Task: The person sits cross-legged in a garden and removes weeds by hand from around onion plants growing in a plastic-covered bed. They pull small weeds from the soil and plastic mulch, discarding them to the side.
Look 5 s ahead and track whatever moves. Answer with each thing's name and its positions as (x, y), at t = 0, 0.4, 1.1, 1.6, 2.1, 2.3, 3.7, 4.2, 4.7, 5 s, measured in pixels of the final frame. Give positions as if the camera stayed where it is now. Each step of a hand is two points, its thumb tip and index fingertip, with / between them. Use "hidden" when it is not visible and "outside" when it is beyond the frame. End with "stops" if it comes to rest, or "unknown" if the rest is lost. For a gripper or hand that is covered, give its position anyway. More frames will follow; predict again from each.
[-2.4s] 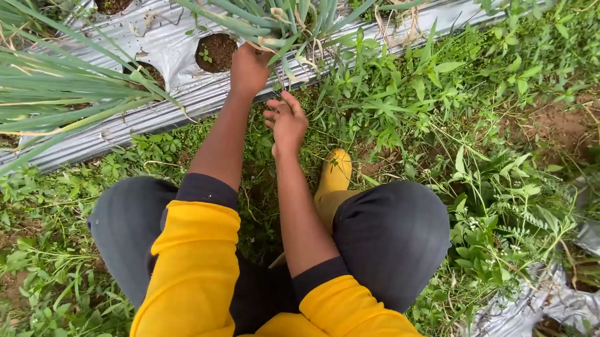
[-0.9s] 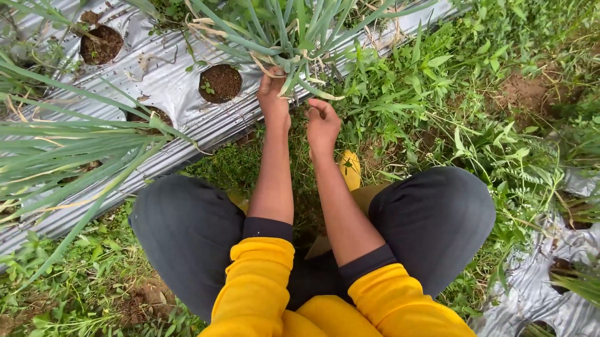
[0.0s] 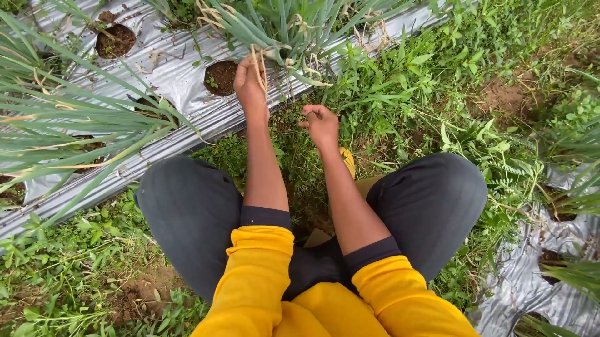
left hand: (254, 63)/(257, 57) (297, 131)/(294, 131) (285, 78)/(277, 71) (281, 81)/(272, 63) (302, 86)/(283, 71) (301, 104)/(298, 90) (280, 82)/(279, 77) (278, 81)/(277, 73) (260, 73)/(262, 69) (244, 63)/(245, 57)
right hand: (309, 113)/(303, 109) (311, 112)/(307, 105) (309, 109)/(302, 102) (308, 108)/(301, 100) (313, 107)/(307, 100) (322, 105)/(320, 98) (285, 73)/(291, 60) (292, 73)/(291, 77) (292, 82)/(290, 83) (295, 83)/(290, 81)

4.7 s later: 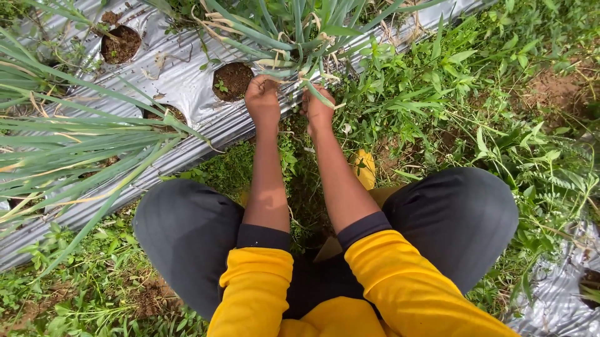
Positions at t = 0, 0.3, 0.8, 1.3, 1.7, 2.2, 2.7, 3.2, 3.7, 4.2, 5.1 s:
dry tan onion leaf tip: (273, 72) (273, 72) (273, 72) (273, 72) (273, 72) (273, 72) (273, 72) (273, 72) (268, 63) (274, 59) hidden
left hand: (272, 80)/(274, 76) (253, 73)/(254, 67) (215, 91)/(203, 79) (291, 63)/(290, 67) (283, 66)/(286, 64) (283, 66)/(281, 63) (270, 83)/(277, 81) (273, 89)/(276, 82) (268, 66)/(273, 58) (270, 63)/(278, 56) (259, 66)/(270, 65)
right hand: (307, 89)/(305, 91) (310, 92)/(305, 89) (332, 94)/(325, 91) (332, 104)/(326, 99) (330, 100)/(323, 102) (328, 98)/(325, 93) (336, 103)/(327, 100) (328, 115)/(323, 118) (324, 120)/(318, 125) stops

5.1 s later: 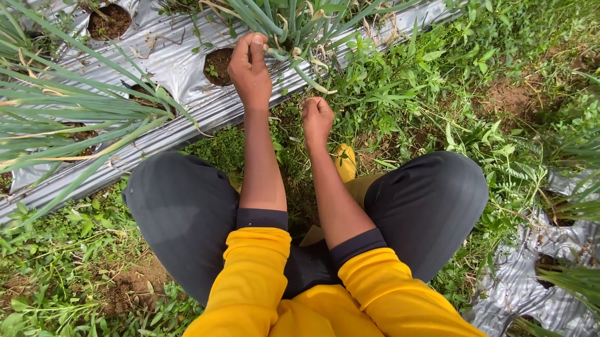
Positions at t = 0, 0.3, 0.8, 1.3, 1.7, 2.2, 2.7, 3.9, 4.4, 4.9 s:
dry tan onion leaf tip: hidden hidden hidden hidden hidden hidden hidden (268, 82) (279, 106) hidden
left hand: (256, 38)/(266, 41) (258, 41)/(267, 41) (256, 40)/(266, 37) (258, 40)/(265, 35) (254, 38)/(263, 33) (242, 32)/(251, 28) (246, 27)/(255, 27) (266, 98)/(268, 97) (270, 66)/(271, 71) (259, 63)/(268, 66)
right hand: (309, 101)/(303, 106) (310, 102)/(303, 106) (310, 102)/(304, 106) (312, 101)/(306, 105) (310, 102)/(304, 106) (312, 102)/(306, 105) (312, 101)/(305, 105) (273, 71)/(266, 67) (276, 81)/(272, 78) (276, 77)/(272, 81)

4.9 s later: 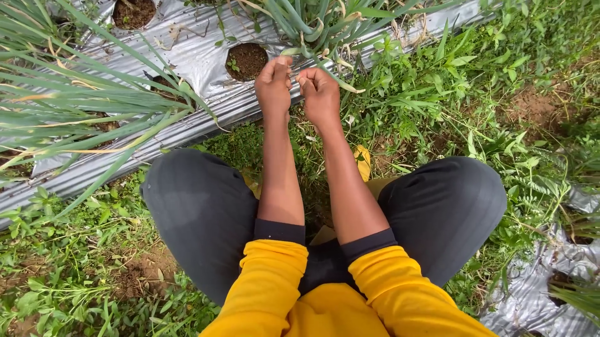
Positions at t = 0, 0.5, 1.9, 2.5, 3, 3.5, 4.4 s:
thin dry onion leaf strip: hidden hidden (308, 48) (322, 94) hidden hidden hidden
left hand: (284, 62)/(292, 65) (283, 60)/(285, 52) (311, 58)/(310, 43) (312, 50)/(297, 31) (316, 98)/(313, 94) (313, 67)/(302, 56) (298, 56)/(284, 42)
right hand: (301, 78)/(297, 81) (301, 63)/(310, 44) (312, 48)/(308, 45) (359, 94)/(351, 100) (396, 74)/(391, 66) (366, 76)/(361, 68) (362, 80)/(355, 73)

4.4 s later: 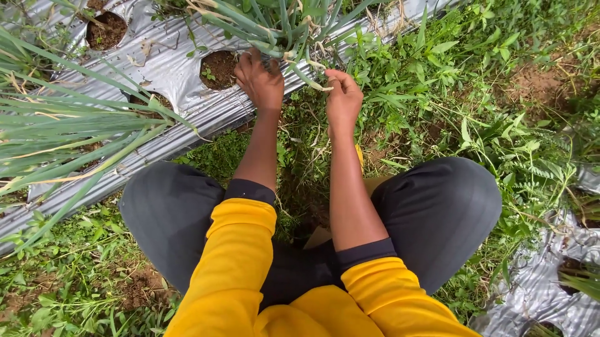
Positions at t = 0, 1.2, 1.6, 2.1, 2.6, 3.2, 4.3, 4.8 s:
left hand: (272, 59)/(256, 46) (265, 67)/(267, 52) (280, 93)/(279, 90) (320, 130)/(314, 124) (281, 100)/(289, 97) (257, 49)/(257, 54) (249, 77)/(250, 72) (312, 141)/(312, 137)
right hand: (334, 79)/(326, 72) (328, 79)/(320, 73) (331, 82)/(322, 78) (330, 85)/(319, 80) (338, 81)/(330, 74) (347, 78)/(345, 66) (346, 86)/(342, 77) (348, 86)/(343, 78)

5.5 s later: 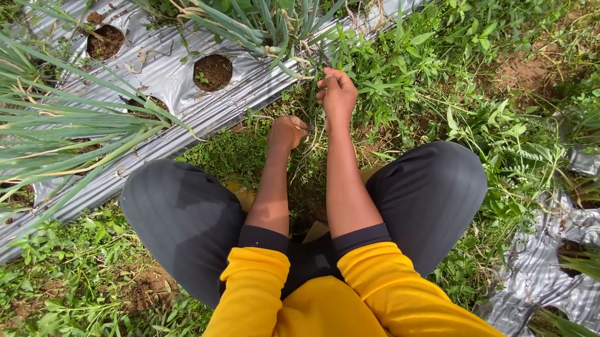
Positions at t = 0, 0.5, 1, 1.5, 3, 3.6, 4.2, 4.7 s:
left hand: (303, 130)/(306, 130) (292, 100)/(279, 93) (293, 78)/(239, 62) (310, 56)/(239, 49) (277, 44)/(226, 35) (272, 39)/(229, 33) (271, 41)/(229, 38) (279, 46)/(235, 39)
right hand: (330, 79)/(324, 72) (328, 79)/(323, 72) (322, 80)/(314, 77) (313, 81)/(306, 78) (303, 54)/(299, 63) (300, 56)/(294, 65) (314, 55)/(307, 62) (299, 36)/(295, 32)

